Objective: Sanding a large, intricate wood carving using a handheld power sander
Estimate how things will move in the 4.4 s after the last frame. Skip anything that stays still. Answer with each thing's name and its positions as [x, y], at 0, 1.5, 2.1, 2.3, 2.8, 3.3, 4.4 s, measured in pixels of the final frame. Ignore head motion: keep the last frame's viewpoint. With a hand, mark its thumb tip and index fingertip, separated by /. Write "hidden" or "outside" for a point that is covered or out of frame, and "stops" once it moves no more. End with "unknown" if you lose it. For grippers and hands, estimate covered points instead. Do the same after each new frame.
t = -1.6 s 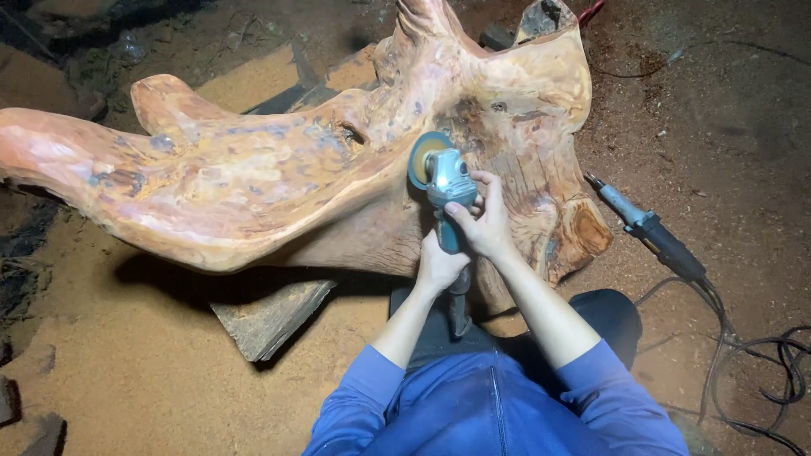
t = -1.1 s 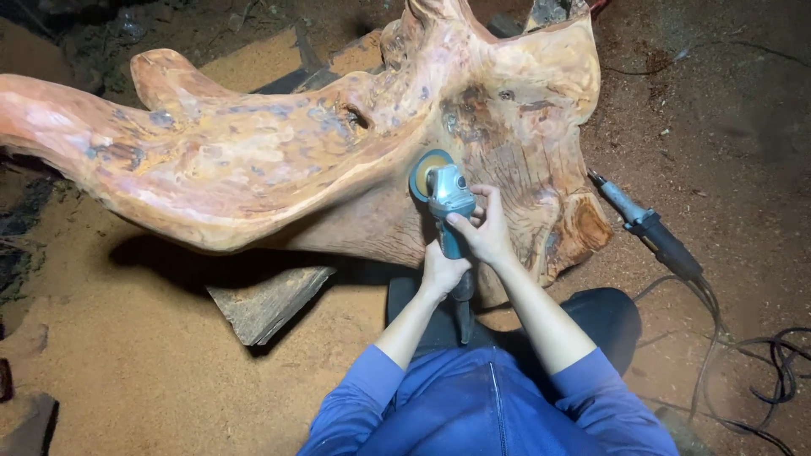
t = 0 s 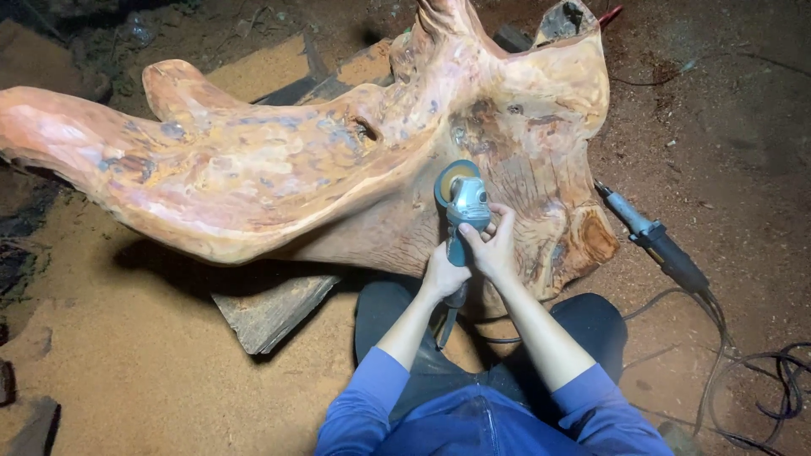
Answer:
teal angle grinder with sanding disc: [465, 219] [474, 246] [463, 243] [470, 246] [462, 253] [458, 254] [450, 257]
left hand: [470, 273]/[467, 250] [489, 291]/[482, 272] [493, 282]/[483, 268] [491, 287]/[481, 272] [492, 304]/[481, 289] [489, 302]/[478, 289] [480, 297]/[468, 283]
right hand: [460, 225]/[489, 203] [467, 250]/[498, 232] [457, 254]/[490, 233] [463, 256]/[495, 238] [460, 262]/[483, 237] [457, 265]/[479, 237] [451, 272]/[475, 243]

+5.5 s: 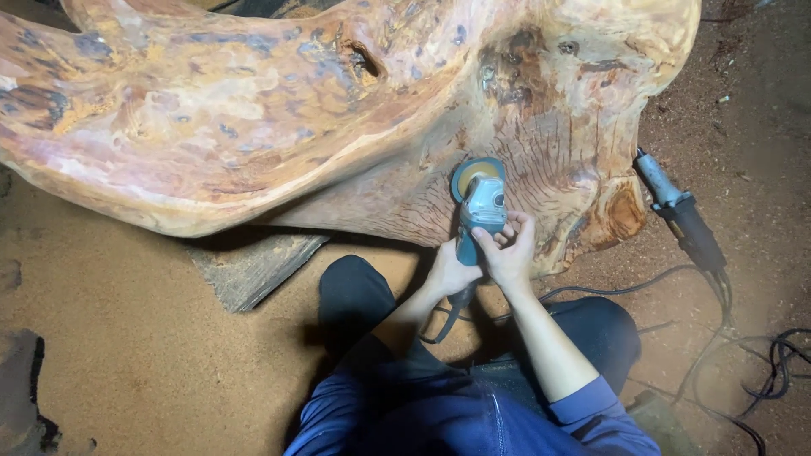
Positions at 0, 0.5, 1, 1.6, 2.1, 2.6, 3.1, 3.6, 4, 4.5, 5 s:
teal angle grinder with sanding disc: [479, 219] [478, 221] [474, 233] [475, 239] [476, 243] [459, 252] [463, 250] [480, 238] [487, 231] [519, 214] [528, 202]
left hand: [490, 269]/[482, 250] [491, 275]/[484, 256] [498, 281]/[485, 266] [497, 285]/[489, 271] [496, 287]/[484, 261] [499, 290]/[488, 266] [495, 288]/[486, 265] [510, 276]/[503, 255] [520, 262]/[514, 241] [538, 247]/[533, 227] [548, 245]/[544, 227]
right hand: [476, 228]/[509, 209] [476, 230]/[507, 209] [474, 243]/[503, 223] [474, 248]/[500, 228] [472, 254]/[498, 235] [456, 265]/[480, 238] [459, 264]/[485, 239] [476, 251]/[503, 231] [480, 243]/[510, 226] [510, 221]/[547, 211] [521, 213]/[557, 203]

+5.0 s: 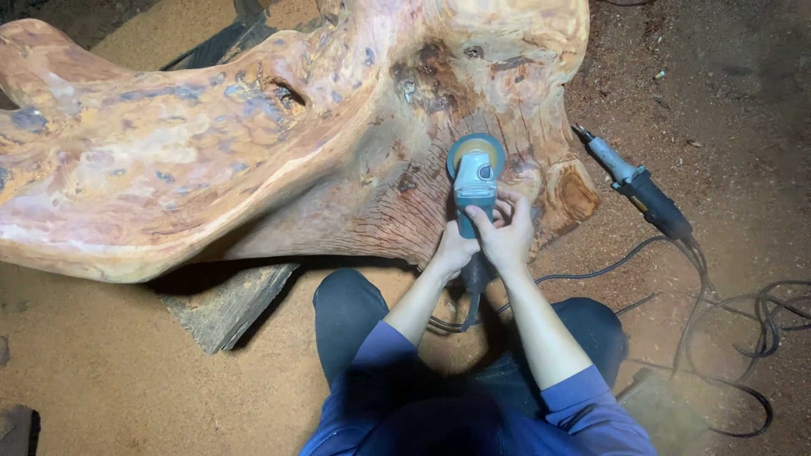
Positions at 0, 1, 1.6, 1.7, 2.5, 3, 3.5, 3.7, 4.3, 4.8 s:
teal angle grinder with sanding disc: [475, 196] [467, 194] [457, 182] [457, 180] [467, 189] [475, 192] [471, 207] [469, 205] [454, 204] [452, 186]
left hand: [502, 234]/[495, 217] [492, 231]/[484, 216] [487, 226]/[477, 211] [486, 227]/[478, 212] [489, 236]/[481, 221] [493, 243]/[484, 229] [491, 247]/[480, 232] [484, 245]/[472, 232] [476, 243]/[463, 233] [470, 233]/[460, 221]
right hand: [469, 208]/[501, 193] [462, 200]/[489, 182] [453, 193]/[480, 175] [455, 192]/[482, 174] [462, 201]/[493, 186] [474, 202]/[501, 187] [474, 215]/[496, 199] [471, 212]/[494, 195] [453, 209]/[477, 193] [453, 193]/[479, 175]

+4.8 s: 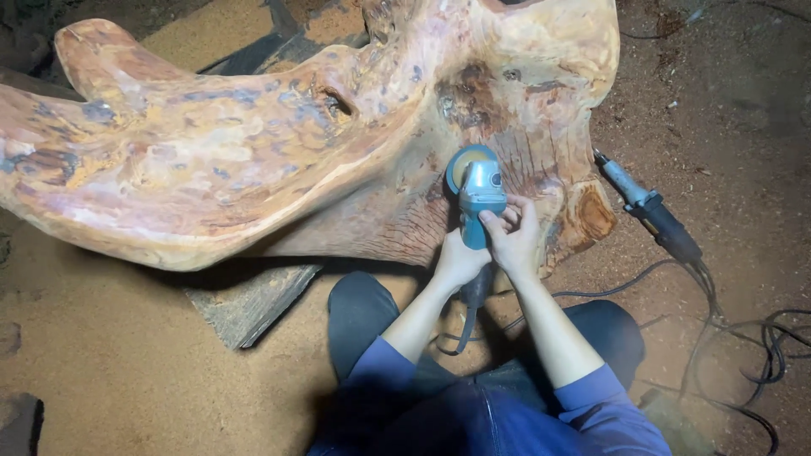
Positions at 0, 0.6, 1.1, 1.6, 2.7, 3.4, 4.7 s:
teal angle grinder with sanding disc: [482, 203] [481, 211] [478, 212] [487, 224] [496, 215] [501, 218] [483, 197]
left hand: [499, 249]/[489, 237] [509, 256]/[499, 250] [500, 255]/[493, 242] [497, 272]/[500, 257] [506, 262]/[498, 251] [508, 269]/[502, 258] [519, 229]/[503, 225]
right hand: [481, 209]/[507, 194] [478, 216]/[506, 200] [476, 219]/[507, 203] [478, 231]/[510, 219] [494, 223]/[518, 209] [505, 227]/[524, 215] [495, 203]/[502, 180]

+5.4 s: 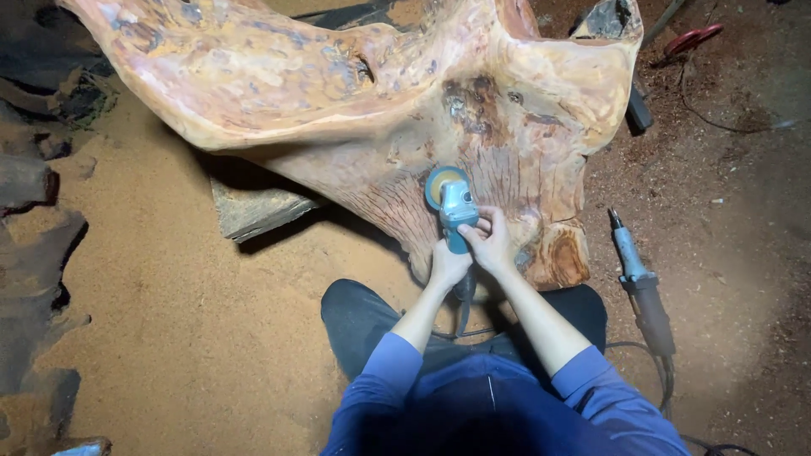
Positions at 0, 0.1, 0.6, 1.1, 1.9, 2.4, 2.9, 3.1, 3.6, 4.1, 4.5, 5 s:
teal angle grinder with sanding disc: [459, 217] [454, 225] [452, 229] [451, 227] [463, 203] [465, 196] [464, 205] [448, 229] [447, 232] [453, 223] [467, 205] [461, 213]
left hand: [486, 250]/[475, 240] [487, 256]/[476, 246] [484, 257]/[473, 248] [475, 255]/[464, 246] [479, 240]/[467, 230] [484, 234]/[471, 224] [479, 242]/[467, 233] [473, 258]/[461, 249] [469, 262]/[457, 252] [472, 251]/[459, 242] [481, 245]/[469, 232] [481, 250]/[467, 238]
right hand: [458, 223]/[476, 206] [455, 229]/[473, 211] [453, 235]/[472, 217] [452, 231]/[471, 215] [463, 211]/[484, 196] [466, 204]/[487, 189] [463, 217]/[486, 203] [451, 235]/[470, 219] [450, 237]/[468, 222] [457, 227]/[476, 213] [465, 214]/[489, 199] [461, 224]/[484, 210]

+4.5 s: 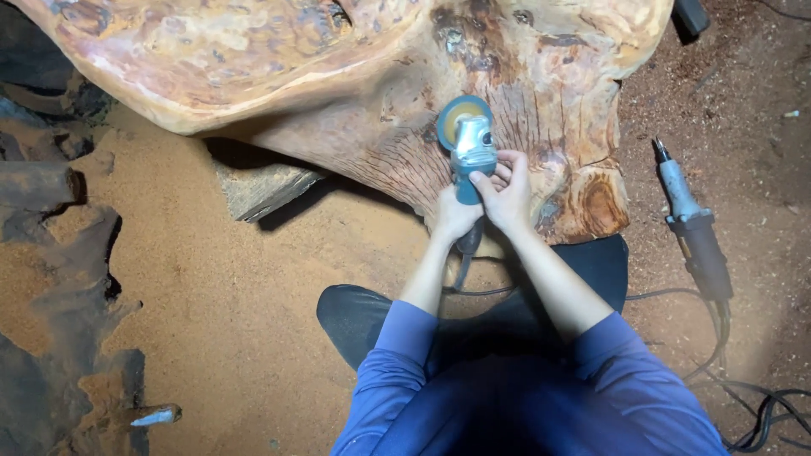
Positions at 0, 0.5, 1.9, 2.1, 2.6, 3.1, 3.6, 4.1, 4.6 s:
teal angle grinder with sanding disc: [473, 162] [467, 171] [447, 204] [452, 196] [442, 210] [448, 209] [461, 193] [469, 206] [470, 210]
left hand: [492, 205]/[479, 191] [493, 210]/[478, 197] [475, 235]/[464, 225] [478, 229]/[467, 219] [476, 237]/[466, 228] [476, 233]/[466, 225] [484, 223]/[474, 215] [487, 232]/[480, 223] [484, 236]/[477, 226]
right hand: [469, 174]/[496, 152] [466, 185]/[492, 166] [449, 210]/[468, 189] [453, 205]/[475, 184] [444, 221]/[464, 196] [447, 220]/[466, 196] [462, 207]/[483, 183] [463, 217]/[487, 198] [461, 222]/[485, 202]

